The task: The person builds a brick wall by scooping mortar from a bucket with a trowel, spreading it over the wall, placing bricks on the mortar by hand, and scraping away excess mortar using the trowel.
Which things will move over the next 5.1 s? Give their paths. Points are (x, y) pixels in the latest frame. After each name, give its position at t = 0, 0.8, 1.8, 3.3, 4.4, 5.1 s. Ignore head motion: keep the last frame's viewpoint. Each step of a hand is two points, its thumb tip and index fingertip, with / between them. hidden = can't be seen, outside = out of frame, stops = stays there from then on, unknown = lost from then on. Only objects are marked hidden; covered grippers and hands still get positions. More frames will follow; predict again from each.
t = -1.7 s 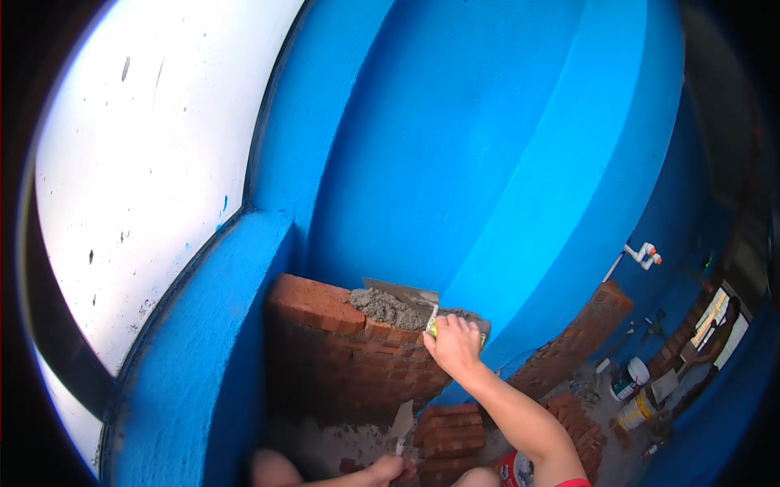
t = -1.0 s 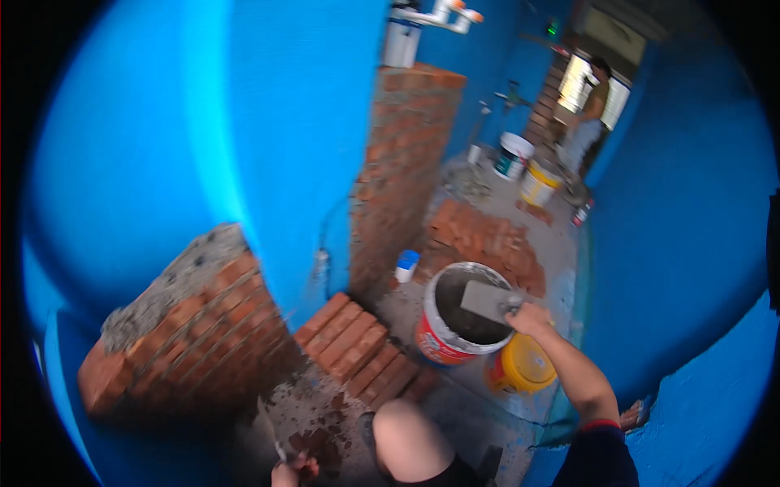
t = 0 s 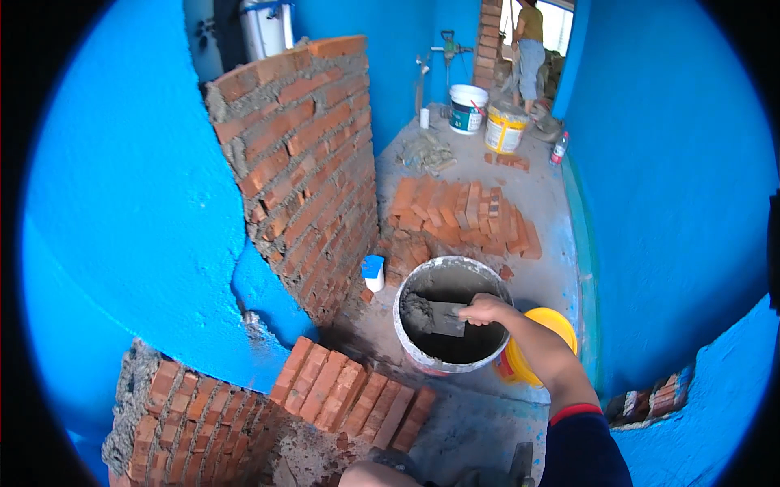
rectangular trowel with green handle: (446, 317) (342, 362) (83, 410) (458, 302) (454, 317) (91, 439)
narrow metal brick trowel: hidden outside (269, 482) hidden outside (269, 477)
left hand: outside outside outside outside outside (302, 486)/(306, 486)
right hand: (459, 316)/(472, 323) (372, 353)/(387, 361) (106, 430)/(105, 408) (450, 315)/(452, 314) (473, 310)/(481, 322) (106, 449)/(101, 424)

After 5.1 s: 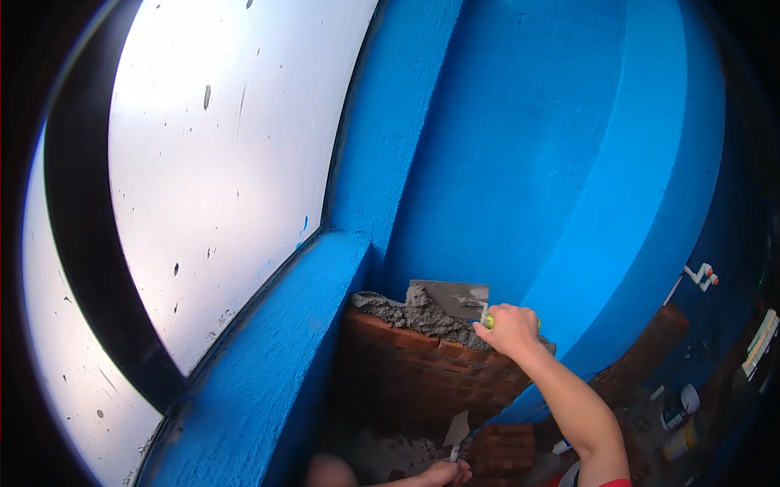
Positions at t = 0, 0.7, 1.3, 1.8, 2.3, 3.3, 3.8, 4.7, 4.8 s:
rectangular trowel with green handle: (462, 303) (415, 289) (404, 281) (453, 312) (546, 336) (478, 273) outside outside outside
narrow metal brick trowel: (456, 446) (466, 440) (478, 438) (474, 441) (476, 447) (472, 438) (450, 446) (564, 466) (562, 463)
left hand: (460, 469)/(467, 471) (470, 461)/(476, 463) (481, 464)/(490, 458) (477, 466)/(486, 460) (477, 473)/(487, 467) (474, 465)/(484, 456) (447, 475)/(456, 464) (501, 478)/(505, 453) (499, 483)/(504, 457)
right hand: (475, 326)/(495, 322) (416, 320)/(447, 319) (407, 305)/(437, 313) (458, 313)/(488, 331) (556, 339)/(576, 354) (493, 321)/(509, 307) outside (542, 473)/(539, 482) (539, 471)/(536, 480)

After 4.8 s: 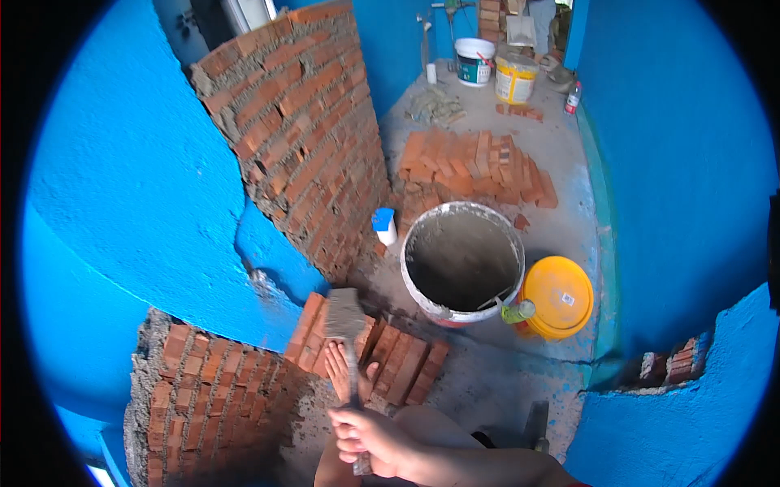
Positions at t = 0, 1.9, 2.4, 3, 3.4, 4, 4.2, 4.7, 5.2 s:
narrow metal brick trowel: (350, 353) (358, 376) (304, 418) (249, 435) (270, 409) (303, 390) stops
red brick: (353, 347) (253, 479) (258, 470) outside outside (136, 404) (128, 359) (145, 338) (148, 335)
left hand: (377, 365)/(341, 346) outside/(248, 464) outside/(234, 467) outside outside/(249, 484) (170, 439)/(127, 384) (154, 386)/(124, 332) (171, 365)/(144, 314) (173, 360)/(145, 307)
right hand: (333, 410)/(345, 424) (352, 401)/(362, 411) (311, 452)/(337, 468) (288, 467)/outside (297, 465)/(300, 469) (307, 423)/(307, 442) (304, 418)/(311, 437) (320, 419)/(319, 440) (323, 428)/(320, 443)

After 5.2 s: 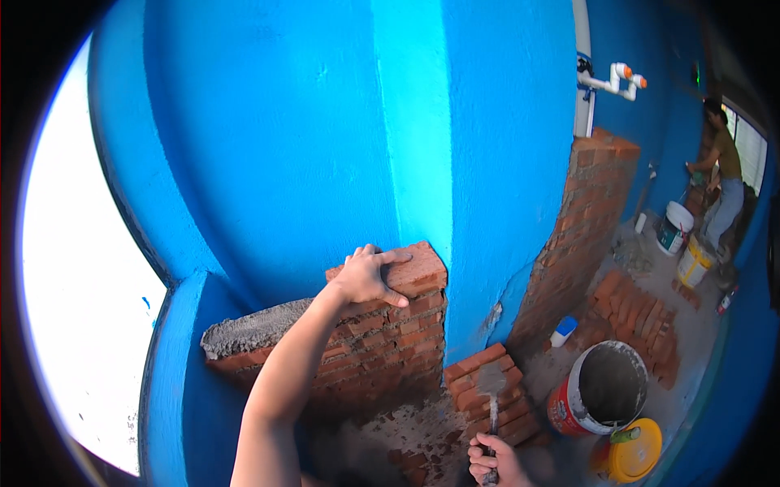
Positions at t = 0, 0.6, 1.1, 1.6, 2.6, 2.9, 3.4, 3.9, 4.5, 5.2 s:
narrow metal brick trowel: (494, 405) (494, 363) (412, 257) (404, 268) (391, 233) (390, 271) (407, 268) (475, 304) (492, 309) (483, 295)
red brick: (390, 275) (386, 278) (389, 276) (388, 278) (389, 278) (392, 279) (393, 277) (391, 277) (365, 285) (365, 285)
left hand: (404, 311)/(404, 256) (385, 296)/(375, 259) (387, 297)/(377, 260) (387, 294)/(376, 262) (374, 286)/(359, 269) (373, 287)/(358, 269) (370, 287)/(356, 268) (366, 285)/(358, 270) (436, 453)/(424, 444) (444, 446)/(433, 441)
right hand: (483, 435)/(473, 443) (495, 439)/(497, 401) (440, 309)/(449, 279) (438, 311)/(438, 288) (430, 289)/(428, 271) (432, 303)/(429, 290) (445, 292)/(440, 275) (498, 370)/(501, 378) (528, 300)/(549, 285) (511, 284)/(536, 266)

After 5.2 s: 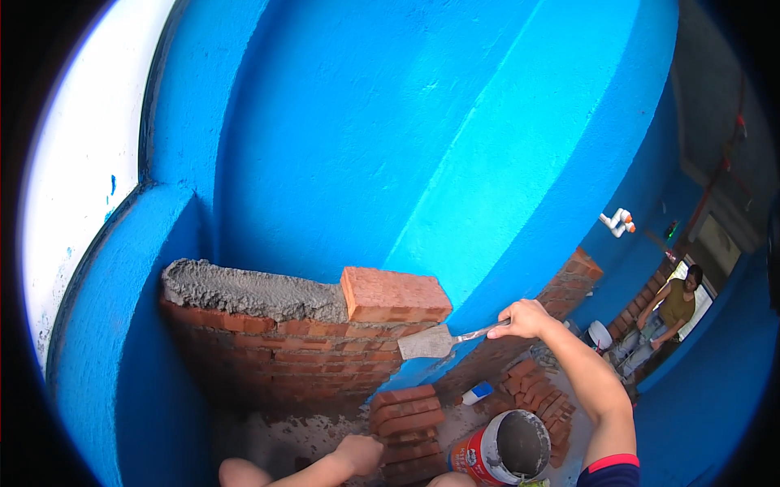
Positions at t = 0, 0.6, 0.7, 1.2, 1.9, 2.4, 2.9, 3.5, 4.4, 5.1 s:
narrow metal brick trowel: (458, 340) (420, 337) (421, 337) (402, 350) (395, 331) (303, 292) (379, 292) (504, 345) (529, 417) (515, 433)
red brick: (409, 422) (409, 422) (409, 422) (409, 422) (409, 422) (409, 422) (409, 422) (409, 422) (418, 430) (379, 458)
left hand: (386, 465)/(372, 458) (388, 464)/(373, 457) (388, 464)/(373, 457) (384, 464)/(376, 457) (391, 472)/(383, 462) (390, 471)/(379, 457) (389, 470)/(382, 457) (368, 468)/(356, 455) (407, 439)/(410, 418) (363, 461)/(366, 454)
right hand: (489, 338)/(508, 331) (456, 341)/(473, 335) (455, 341)/(472, 335) (435, 364)/(444, 371) (445, 386)/(429, 378) (357, 311)/(338, 290) (433, 305)/(415, 288) (532, 400)/(510, 396) (522, 448)/(512, 439) (508, 445)/(503, 444)

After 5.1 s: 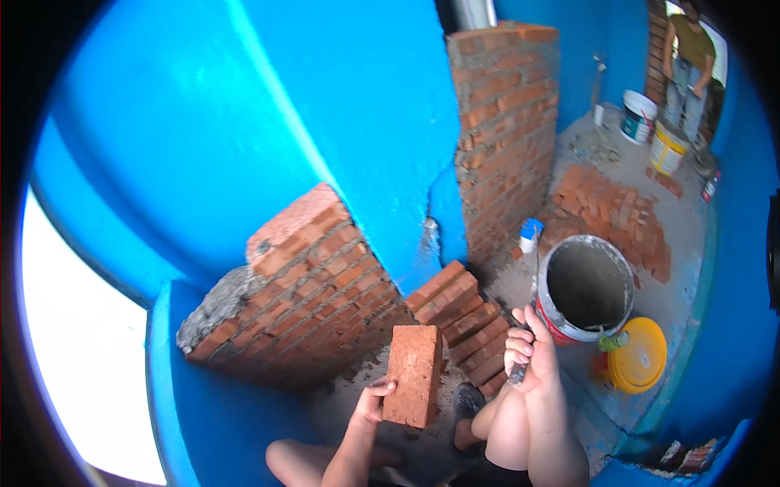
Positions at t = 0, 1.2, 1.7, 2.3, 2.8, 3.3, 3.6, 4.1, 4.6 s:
narrow metal brick trowel: (534, 292) (461, 295) (468, 299) (328, 292) (183, 246) (192, 241) (195, 247) (212, 262) (330, 291)
red brick: (413, 374) (201, 291) (220, 287) (219, 290) (218, 289) (218, 290) (218, 290) (217, 292) (146, 335)
left hand: (392, 385)/(407, 372) (210, 317)/(212, 259) (229, 311)/(234, 255) (195, 301)/(182, 293) (218, 320)/(201, 308) (216, 330)/(203, 310) (217, 334)/(202, 310) (213, 336)/(199, 310) (162, 383)/(147, 362)
right hand: (533, 310)/(520, 314) (470, 314)/(458, 323) (482, 320)/(467, 322) (375, 374)/(353, 366) (236, 303)/(229, 272) (238, 277)/(233, 259) (236, 275)/(234, 259) (247, 288)/(254, 275) (353, 279)/(378, 254)

